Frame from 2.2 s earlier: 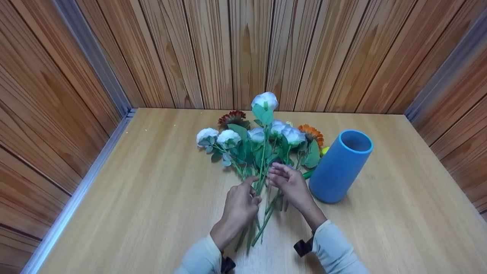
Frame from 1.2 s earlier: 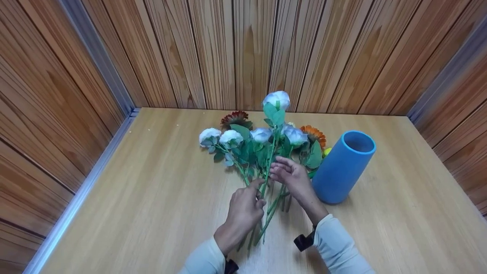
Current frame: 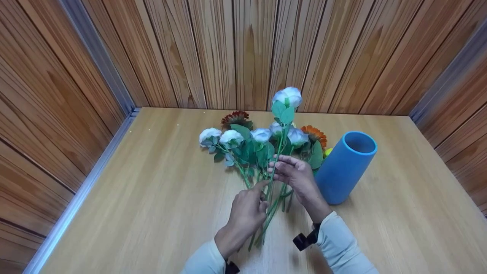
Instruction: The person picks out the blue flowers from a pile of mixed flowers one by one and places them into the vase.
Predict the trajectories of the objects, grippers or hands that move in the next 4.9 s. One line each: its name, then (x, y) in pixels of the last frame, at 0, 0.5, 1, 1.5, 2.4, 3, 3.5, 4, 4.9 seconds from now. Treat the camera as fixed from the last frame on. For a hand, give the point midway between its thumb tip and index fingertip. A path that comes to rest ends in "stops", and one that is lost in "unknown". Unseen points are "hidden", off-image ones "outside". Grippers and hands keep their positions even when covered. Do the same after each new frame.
pale blue rose with long stem: (283, 136) (283, 135) (284, 133) (291, 125) (307, 113) (329, 106) (348, 98) (372, 89) (429, 81)
left hand: (271, 192) (273, 192) (271, 189) (265, 202) (262, 206) (263, 211) (264, 212) (264, 211) (264, 207)
right hand: (280, 160) (280, 160) (281, 159) (290, 155) (303, 148) (320, 144) (333, 138) (350, 131) (393, 121)

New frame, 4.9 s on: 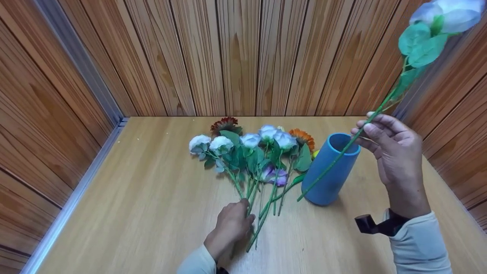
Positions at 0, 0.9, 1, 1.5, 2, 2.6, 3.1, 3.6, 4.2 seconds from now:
pale blue rose with long stem: (402, 84) (449, 66) (454, 64) (475, 54) outside outside outside outside (485, 58)
right hand: (372, 122) (404, 107) (407, 105) (423, 95) (443, 83) (459, 73) (471, 71) (462, 77) (450, 82)

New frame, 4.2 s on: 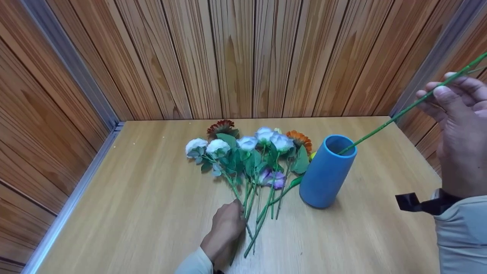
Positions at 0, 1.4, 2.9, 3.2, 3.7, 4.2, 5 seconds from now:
pale blue rose with long stem: (480, 59) (408, 80) (385, 109) (386, 111) (384, 115) (377, 121) (385, 127)
right hand: (446, 83) (380, 112) (363, 129) (362, 130) (361, 132) (357, 137) (360, 144)

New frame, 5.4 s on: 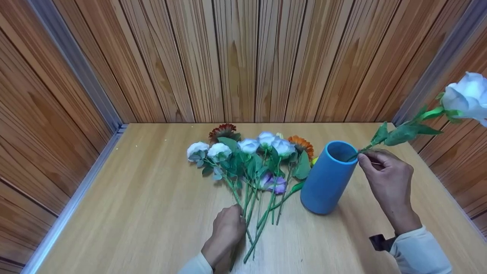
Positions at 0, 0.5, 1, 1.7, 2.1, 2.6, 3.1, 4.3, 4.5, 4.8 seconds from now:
pale blue rose with broad leaves: (248, 170) (248, 170) (248, 170) (250, 169) (251, 167) (255, 163) (258, 162) (262, 160) stops
left hand: (244, 220) (246, 220) (245, 218) (248, 217) (250, 214) (256, 211) (257, 209) (261, 210) stops
right hand: (364, 153) (363, 162) (356, 170) (336, 174) (328, 175) (315, 175) (303, 174) (290, 167) (288, 167) (286, 166)

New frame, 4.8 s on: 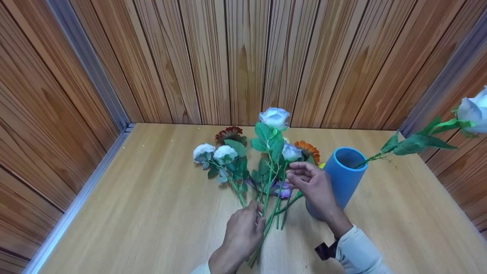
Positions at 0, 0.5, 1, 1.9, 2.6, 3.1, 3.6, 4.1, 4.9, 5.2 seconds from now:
pale blue rose with broad leaves: (272, 163) (280, 165) (284, 165) (292, 163) (301, 160) (312, 155) (328, 148) (348, 138) (389, 118) (404, 107)
left hand: (269, 215) (275, 219) (278, 219) (282, 220) (272, 219) (264, 229) (262, 229) stops
right hand: (293, 170) (289, 169) (291, 167) (295, 165) (303, 163) (313, 161) (329, 155) (353, 142) (393, 124) (407, 117)

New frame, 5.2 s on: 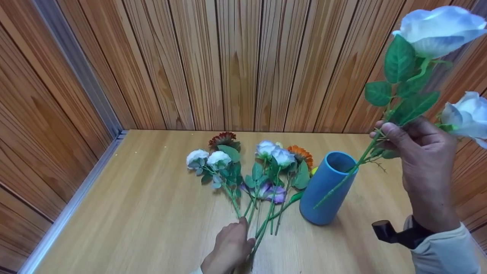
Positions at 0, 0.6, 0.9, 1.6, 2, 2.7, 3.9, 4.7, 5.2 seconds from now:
pale blue rose with broad leaves: (390, 112) (417, 104) (432, 96) (464, 92) (480, 90) (446, 99) (402, 111) (381, 123) (374, 130)
left hand: (253, 236) (253, 236) (253, 240) (251, 235) (247, 232) (245, 232) (245, 229) (248, 232) (249, 234)
right hand: (393, 121) (418, 112) (432, 105) (463, 102) (474, 100) (445, 106) (403, 115) (383, 127) (374, 135)

